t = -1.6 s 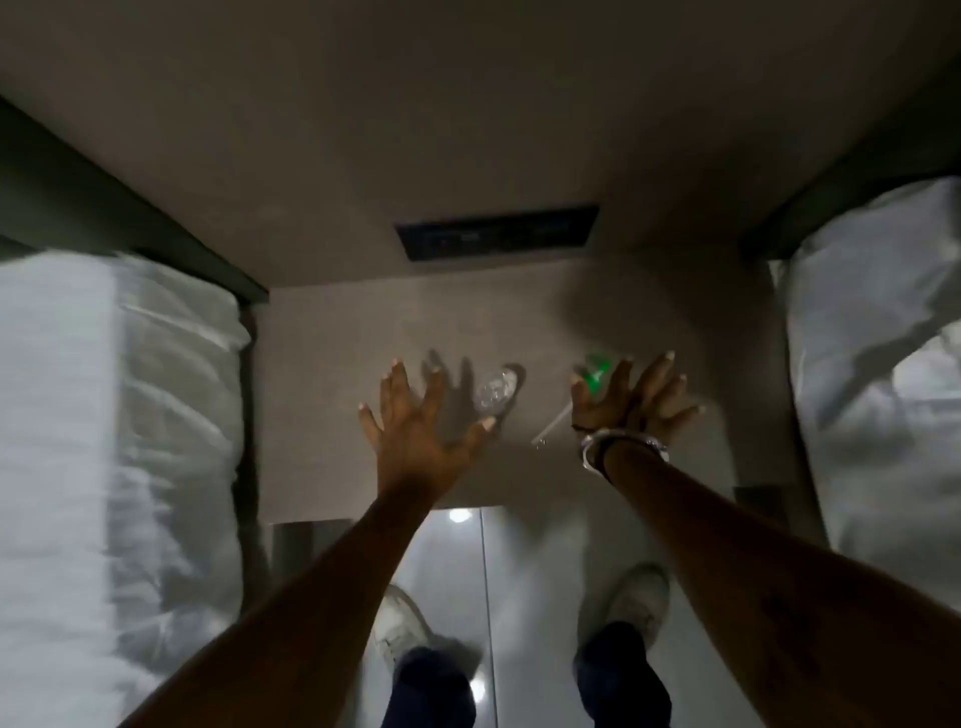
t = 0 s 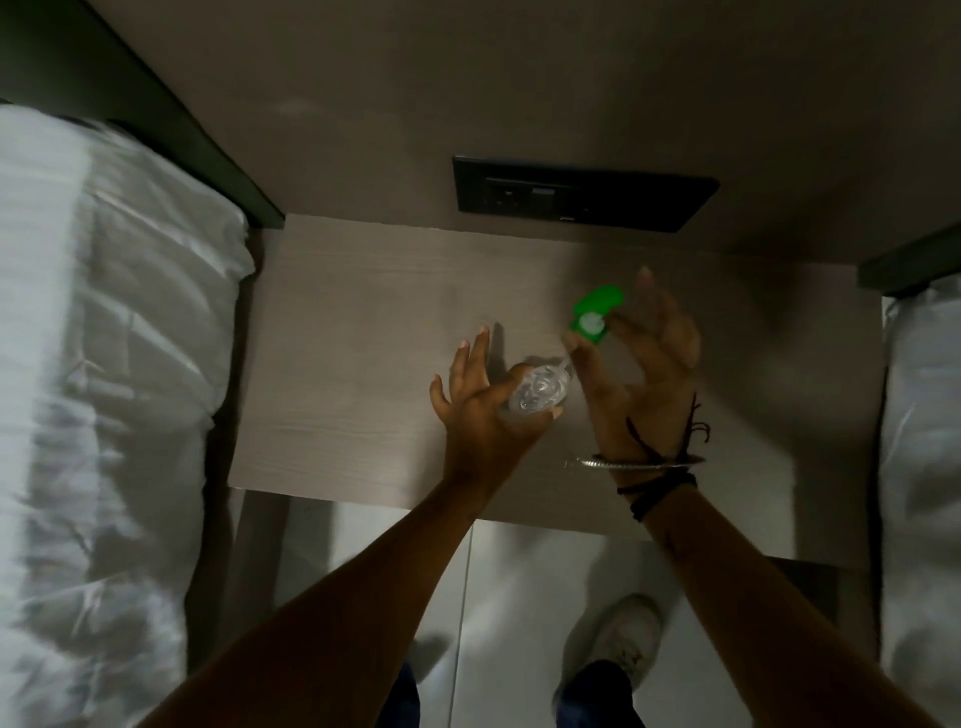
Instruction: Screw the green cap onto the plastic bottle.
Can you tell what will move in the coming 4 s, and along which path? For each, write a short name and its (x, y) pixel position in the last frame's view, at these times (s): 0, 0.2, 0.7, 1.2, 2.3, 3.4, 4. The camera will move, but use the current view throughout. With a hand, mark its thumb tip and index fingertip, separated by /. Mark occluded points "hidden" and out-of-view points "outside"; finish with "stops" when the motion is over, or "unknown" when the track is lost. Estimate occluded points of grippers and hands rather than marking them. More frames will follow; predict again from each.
green pump cap with tube: (595, 314) (549, 382) (545, 380) (550, 381) (549, 385) (561, 376) (556, 379)
left hand: (559, 409)/(533, 372) (555, 405)/(533, 375) (542, 401)/(528, 370) (545, 406)/(532, 368) (553, 400)/(542, 361) (558, 410)/(558, 365) (543, 415)/(550, 364)
right hand: (567, 337)/(591, 315) (538, 402)/(557, 377) (511, 414)/(548, 354) (522, 412)/(539, 362) (528, 417)/(538, 347) (528, 395)/(570, 376) (532, 400)/(577, 346)

